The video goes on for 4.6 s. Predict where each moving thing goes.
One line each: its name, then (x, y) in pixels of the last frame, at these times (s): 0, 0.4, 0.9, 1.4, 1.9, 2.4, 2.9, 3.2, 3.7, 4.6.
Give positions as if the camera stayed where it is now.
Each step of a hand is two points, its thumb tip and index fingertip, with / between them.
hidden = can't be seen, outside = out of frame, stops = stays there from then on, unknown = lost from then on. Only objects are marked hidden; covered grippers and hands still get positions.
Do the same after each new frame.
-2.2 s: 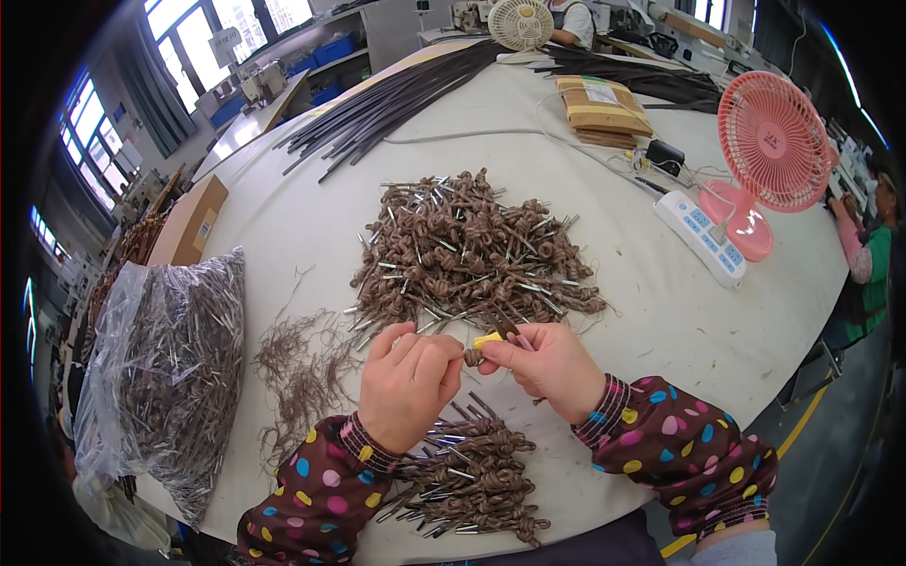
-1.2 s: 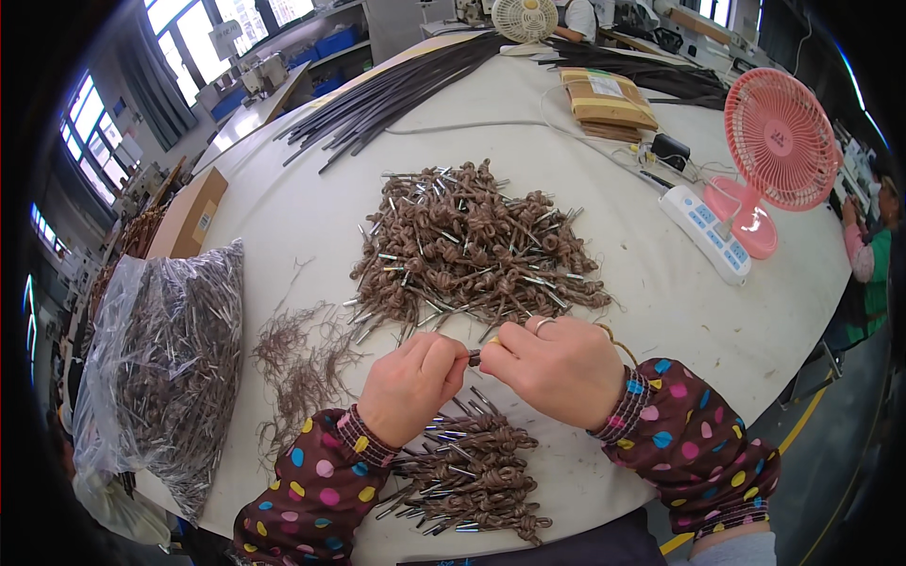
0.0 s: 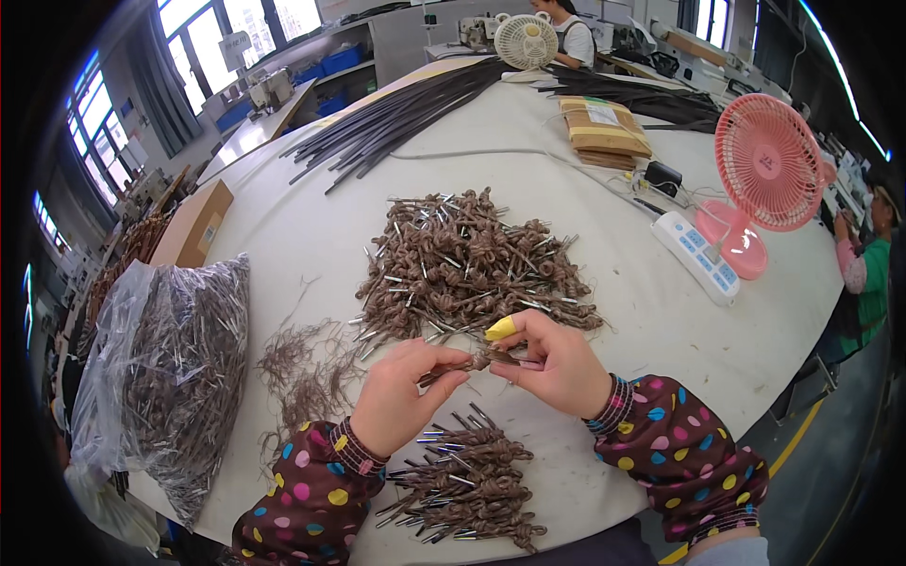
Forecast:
small metal thread snips: (515, 361) (550, 376) (528, 422) (534, 363) (540, 339) (504, 363) (517, 364) (524, 349) (534, 334) (523, 411)
knotted brown cord with metal tips: (480, 361) (511, 383) (494, 434) hidden hidden hidden hidden hidden hidden hidden
knotted brown cord with metal tips: hidden hidden hidden hidden (484, 354) (477, 360) (469, 366) (461, 361) (499, 335) (478, 390)
left hand: (462, 382)/(462, 361) (461, 380)/(471, 359) (358, 374)/(368, 367) (431, 355)/(425, 350) (456, 401)/(452, 396) unknown
right hand: (495, 366)/(499, 341) (528, 387)/(534, 376) (512, 451)/(518, 426) (514, 373)/(518, 366) (522, 350)/(531, 328) (497, 377)/(512, 355) (503, 373)/(520, 355) (510, 358)/(524, 342) (510, 344)/(505, 329) (531, 401)/(510, 381)

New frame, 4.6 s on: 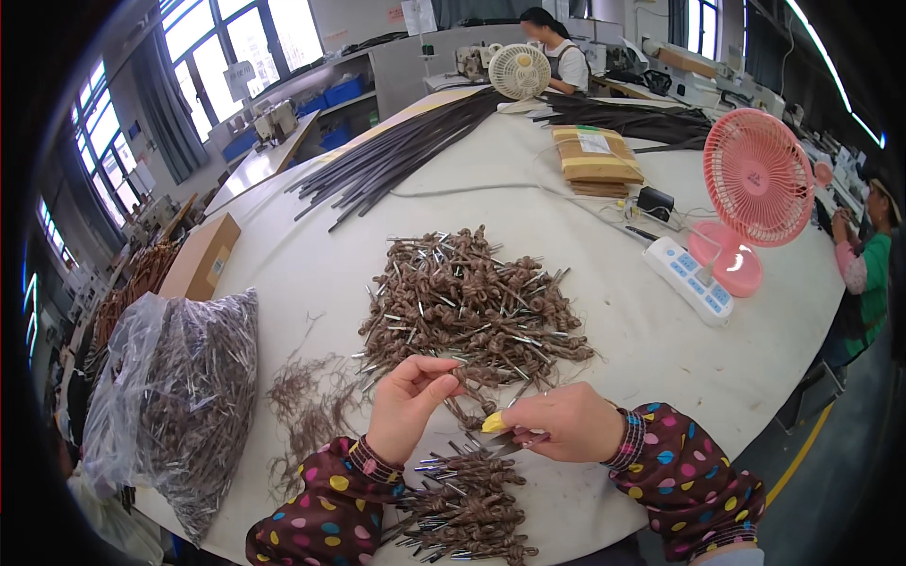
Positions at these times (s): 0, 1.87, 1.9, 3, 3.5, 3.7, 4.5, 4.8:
small metal thread snips: (512, 439) (525, 387) (523, 389) (522, 391) stops
knotted brown cord with metal tips: (471, 420) (493, 389) (491, 392) (487, 392) stops
left hand: (454, 384)/(455, 368) (474, 407)/(476, 359) (476, 411)/(478, 363) (464, 401)/(457, 374) (459, 402)/(471, 387) (457, 396)/(464, 385) (468, 400)/(470, 378) (459, 397)/(466, 386)
right hand: (521, 430)/(500, 412) (507, 394)/(508, 383) (505, 396)/(507, 385) (499, 398)/(501, 385) (496, 402)/(500, 389) stops

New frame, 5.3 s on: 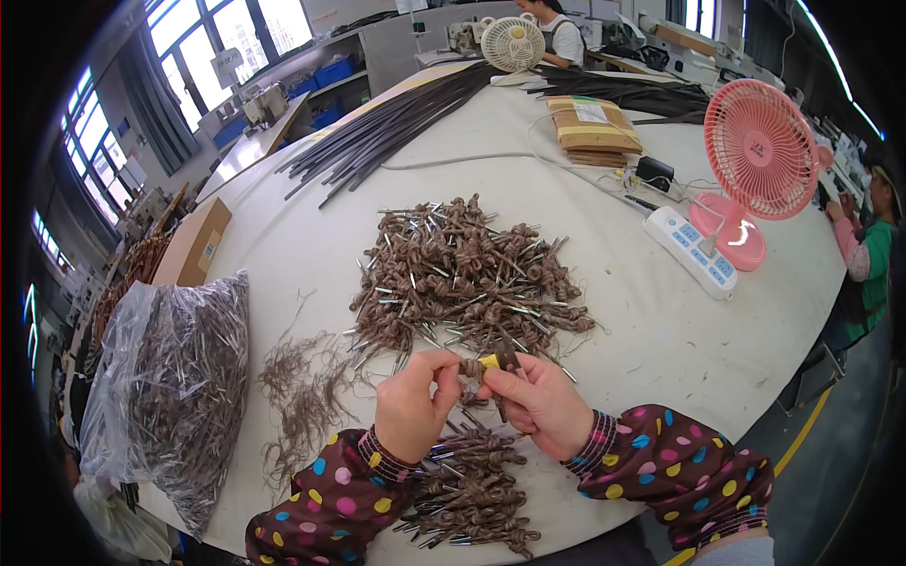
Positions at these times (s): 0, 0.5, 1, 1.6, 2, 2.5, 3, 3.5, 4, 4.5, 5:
small metal thread snips: (510, 358) (486, 364) (496, 362) (507, 360) (529, 336) (520, 340) (534, 337) (535, 337) (524, 340) (511, 352) (514, 357)
knotted brown cord with metal tips: (471, 369) (467, 369) (468, 364) (469, 358) (502, 344) (497, 349) (509, 345) (506, 345) (487, 344) (482, 353) (484, 365)
left hand: (454, 373)/(450, 360) (452, 372)/(453, 363) (459, 385)/(463, 371) (442, 361)/(437, 352) outside outside outside (485, 497)/(504, 485) (468, 360)/(462, 324) (460, 350)/(465, 338) (463, 358)/(462, 349)
right hand: (493, 370)/(482, 373) (488, 381)/(516, 357) (489, 379)/(503, 364) (481, 374)/(493, 348) (499, 345)/(502, 333) (500, 350)/(503, 337) (510, 346)/(511, 333) (508, 349)/(510, 337) (499, 354)/(503, 348) (489, 365)/(490, 364) (498, 368)/(520, 356)

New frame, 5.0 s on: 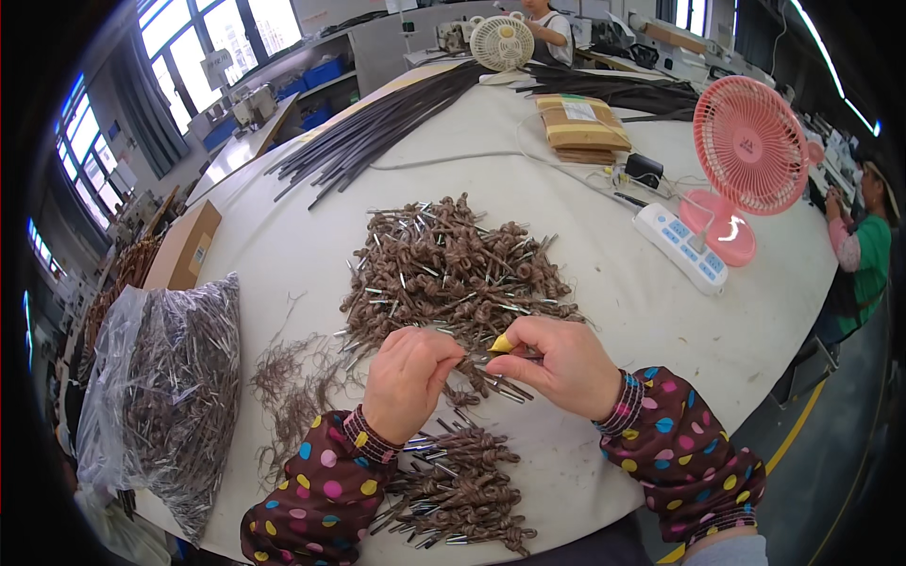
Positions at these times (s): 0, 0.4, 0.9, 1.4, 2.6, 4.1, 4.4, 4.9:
small metal thread snips: (504, 355) (494, 358) (494, 361) (503, 364) (510, 344) (485, 365) (490, 373) (506, 355)
knotted brown cord with metal tips: (474, 364) (473, 372) (473, 377) (472, 388) (479, 358) (471, 373) (464, 364) (479, 359)
left hand: (453, 357)/(452, 348) (458, 361)/(460, 356) (461, 367)/(465, 363) (459, 366)/(465, 364) (465, 369)/(464, 361) (456, 371)/(453, 364) (451, 361)/(450, 353) (462, 372)/(472, 352)
right hand: (488, 367)/(510, 355) (489, 373)/(512, 356) (492, 375)/(515, 360) (491, 377)/(515, 364) (486, 362)/(489, 350) (495, 379)/(515, 361) (483, 387)/(489, 347) (485, 366)/(496, 358)

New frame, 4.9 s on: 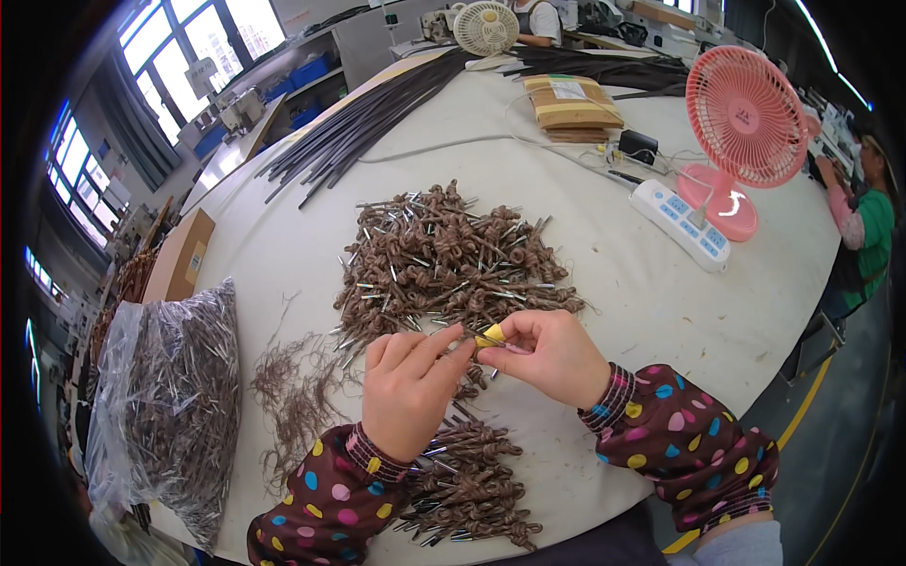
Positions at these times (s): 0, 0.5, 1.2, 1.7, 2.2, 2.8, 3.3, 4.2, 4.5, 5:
small metal thread snips: (504, 344) (500, 331) (483, 356) (518, 332) (523, 323) (512, 355) (505, 348) (466, 374) (454, 370) (477, 352)
knotted brown cord with metal tips: (476, 350) (472, 354) (468, 366) (471, 351) (498, 341) (495, 367) hidden hidden hidden hidden
knotted brown cord with metal tips: hidden hidden hidden (463, 391) (463, 391) (457, 377) (438, 349) (439, 347) stops
left hand: (458, 364)/(467, 343) (455, 359)/(458, 351) (454, 367)/(454, 359) (445, 361)/(445, 352) (355, 323)/(356, 314) (448, 394)/(457, 379) (418, 340)/(438, 323) (421, 348)/(431, 316) stops
right hand: (482, 357)/(494, 347) (482, 353)/(488, 356) (490, 372)/(511, 353) (488, 354)/(502, 331) (494, 332)/(505, 347) (489, 377)/(495, 375) (477, 359)/(482, 313) (465, 390)/(484, 366) (460, 388)/(478, 367) (467, 364)/(487, 346)

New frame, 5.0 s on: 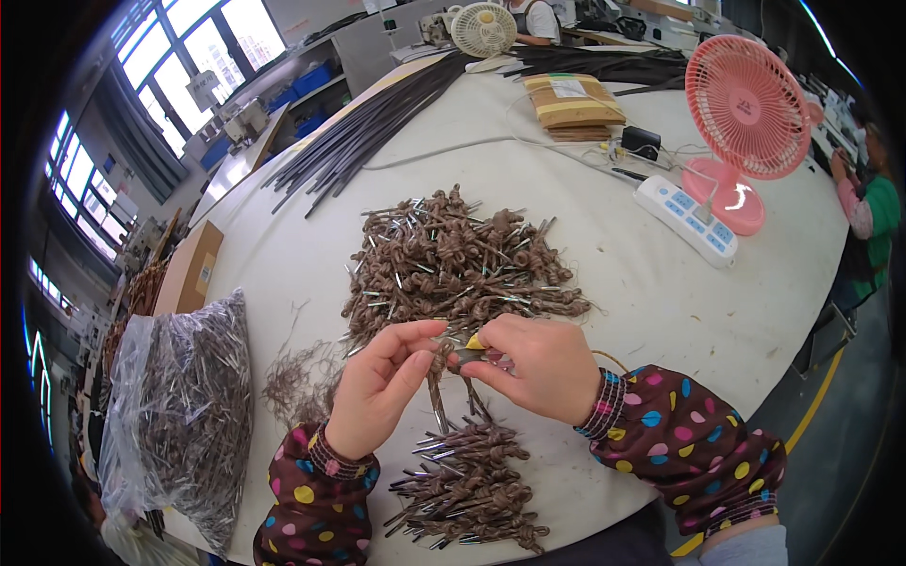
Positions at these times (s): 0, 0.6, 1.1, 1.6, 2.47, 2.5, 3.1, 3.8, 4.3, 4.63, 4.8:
small metal thread snips: (480, 358) (505, 353) (501, 358) (527, 324) (543, 306) (543, 304) (529, 333) (516, 355) (490, 373) (516, 355) (543, 307)
knotted brown cord with metal tips: (443, 351) (450, 353) (460, 363) (506, 341) (521, 332) (521, 330) (496, 344) (457, 361) (463, 363) (474, 356) (520, 337)
left hand: (425, 356)/(438, 324) (426, 351)/(424, 315) (446, 365)/(448, 350) (396, 330)/(395, 315) (431, 371)/(433, 362) (429, 368)/(428, 356) (452, 372)/(451, 371) (438, 352)/(455, 336) (454, 361)/(453, 357) (450, 357)/(451, 357) (442, 354)/(442, 353)
right hand: (470, 371)/(490, 351) (472, 369)/(475, 351) (478, 374)/(491, 354) (495, 339)/(495, 341) (505, 321)/(504, 324) (507, 319)/(505, 322) (493, 341)/(495, 346) (491, 368)/(501, 348) (482, 381)/(471, 332) (507, 360)/(498, 320) (527, 324)/(527, 285)

